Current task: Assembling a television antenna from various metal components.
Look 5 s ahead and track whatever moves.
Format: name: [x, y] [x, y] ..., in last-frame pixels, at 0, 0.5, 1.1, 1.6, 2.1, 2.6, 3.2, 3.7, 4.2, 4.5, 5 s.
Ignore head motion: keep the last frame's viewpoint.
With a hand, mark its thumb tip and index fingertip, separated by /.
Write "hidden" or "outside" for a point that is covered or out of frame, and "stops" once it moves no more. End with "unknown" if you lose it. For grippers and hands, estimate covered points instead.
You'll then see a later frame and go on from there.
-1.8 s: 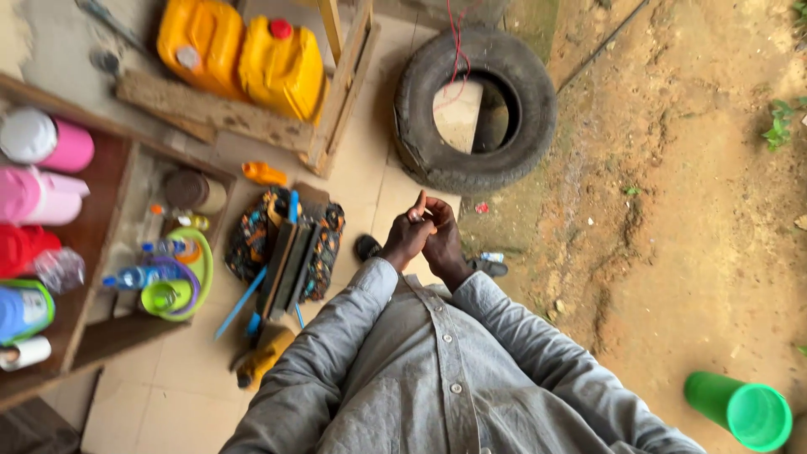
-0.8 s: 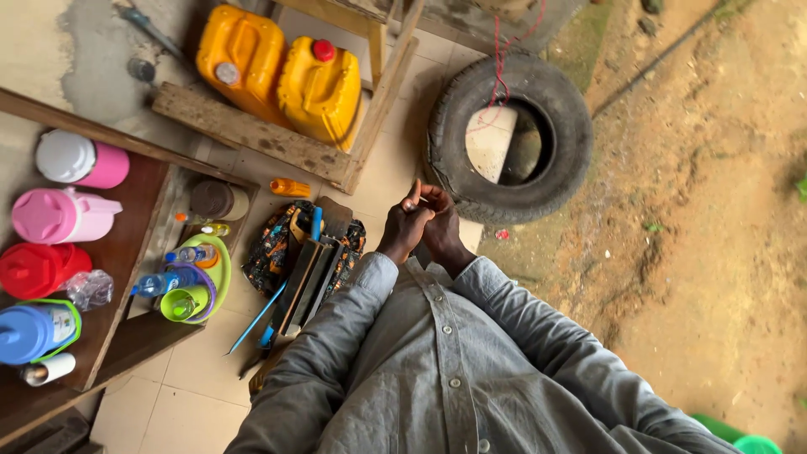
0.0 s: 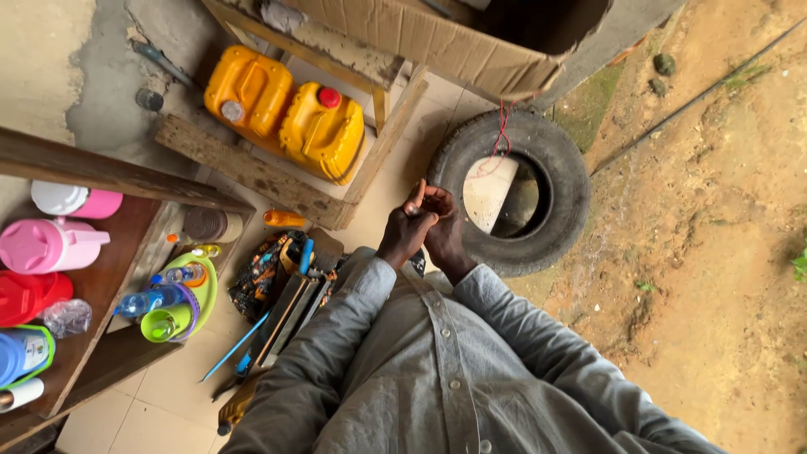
left hand: [434, 217]/[419, 180] [435, 161]/[419, 112] [396, 60]/outside outside outside outside outside outside outside outside outside
right hand: [411, 208]/[422, 191] [413, 144]/[424, 124] [367, 43]/[379, 12] outside outside outside outside outside outside outside outside

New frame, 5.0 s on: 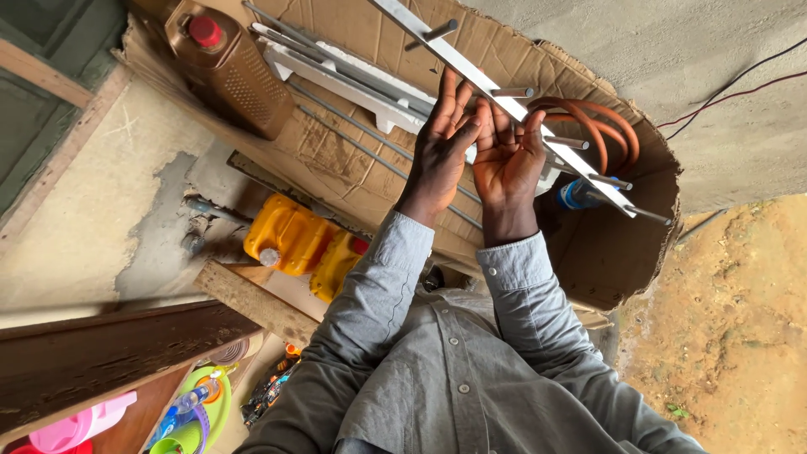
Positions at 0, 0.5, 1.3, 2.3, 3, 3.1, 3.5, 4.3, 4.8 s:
metal TV antenna boom with cross rods: [459, 63] [444, 106] [438, 232] [512, 359] [455, 412] [425, 428] outside outside outside
left hand: [478, 118]/[449, 65] [461, 168]/[433, 107] [445, 298]/[423, 226] outside/[513, 359] outside/[490, 422] outside/[465, 446] outside outside outside
right hand: [545, 115]/[514, 105] [540, 154]/[513, 144] [532, 270]/[503, 256] [621, 370]/[592, 359] [605, 411]/[574, 400] [574, 408]/[549, 407] outside outside outside

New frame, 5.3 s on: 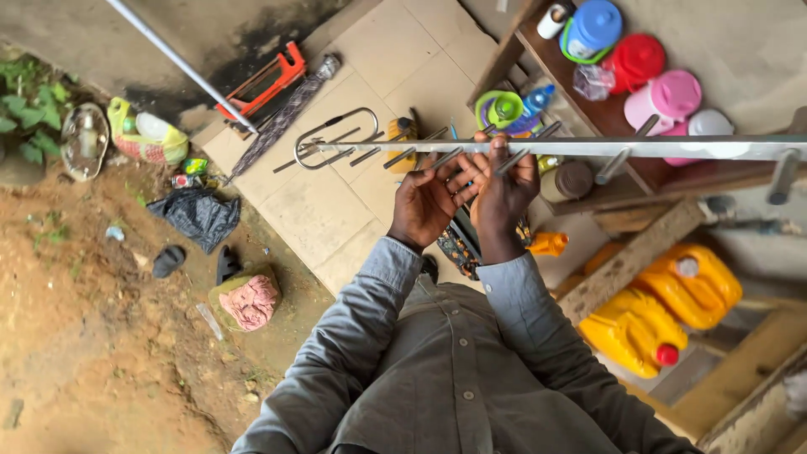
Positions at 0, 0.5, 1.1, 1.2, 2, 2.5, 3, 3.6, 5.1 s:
metal TV antenna boom with cross rods: [498, 148] [469, 140] [390, 123] [379, 116] [353, 69] [328, 7] outside outside outside
left hand: [430, 169]/[450, 148] [406, 165]/[431, 153] [321, 153]/[326, 143] [299, 143]/[310, 135] [235, 80]/[266, 90] [249, 8]/[262, 12] outside/[256, 1] outside outside
right hand: [499, 144]/[501, 137] [473, 134]/[473, 129] [405, 81]/[404, 93] [390, 71]/[389, 83] [310, 18]/[322, 27] outside outside outside outside

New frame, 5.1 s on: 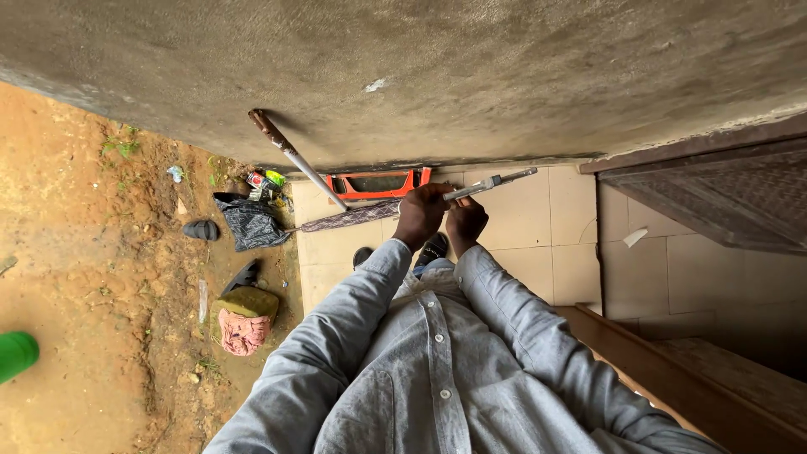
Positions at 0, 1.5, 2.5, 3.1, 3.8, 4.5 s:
metal TV antenna boom with cross rods: [472, 190] [454, 132] [437, 134] stops
left hand: [444, 198]/[448, 191] [438, 155]/[425, 139] [450, 177]/[444, 162] [455, 215]/[469, 195] [409, 292]/[435, 291] [434, 398]/[457, 410]
right hand: [452, 197]/[452, 194] [445, 152]/[453, 144] [463, 169]/[460, 169] [473, 195]/[469, 193] [441, 278]/[444, 273] [462, 395]/[459, 384]

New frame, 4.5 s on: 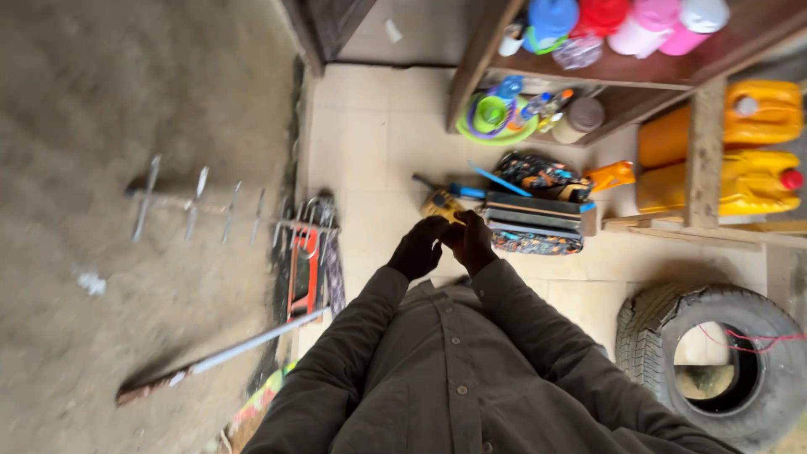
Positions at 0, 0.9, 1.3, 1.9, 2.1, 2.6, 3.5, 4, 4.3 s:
left hand: [439, 243]/[448, 222] [585, 248]/[590, 244] [630, 255]/[632, 252] [628, 279]/[627, 279] [642, 297]/[637, 295] [715, 331]/[709, 330] outside outside outside
right hand: [460, 214]/[455, 215] [565, 246]/[574, 234] [624, 261]/[609, 252] [636, 289]/[630, 283] [635, 305]/[632, 301] [705, 337]/[701, 331] [788, 407]/[782, 400] outside outside

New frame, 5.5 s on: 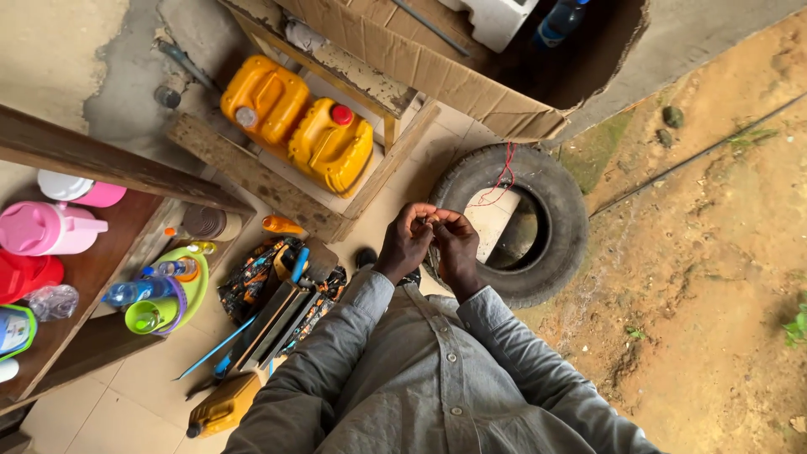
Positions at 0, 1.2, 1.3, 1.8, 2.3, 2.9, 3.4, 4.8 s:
thin grey metal rod: hidden [348, 16] [348, 16] [348, 16] [348, 16] [348, 16] [348, 16] outside
left hand: [431, 222]/[430, 209] [380, 87]/[379, 78] [378, 68]/[379, 60] outside outside [409, 6]/outside [411, 5]/outside outside
right hand: [437, 220]/[436, 213] [386, 93]/[388, 81] [387, 74]/[390, 63] outside outside [414, 33]/outside [410, 34]/[405, 9] outside

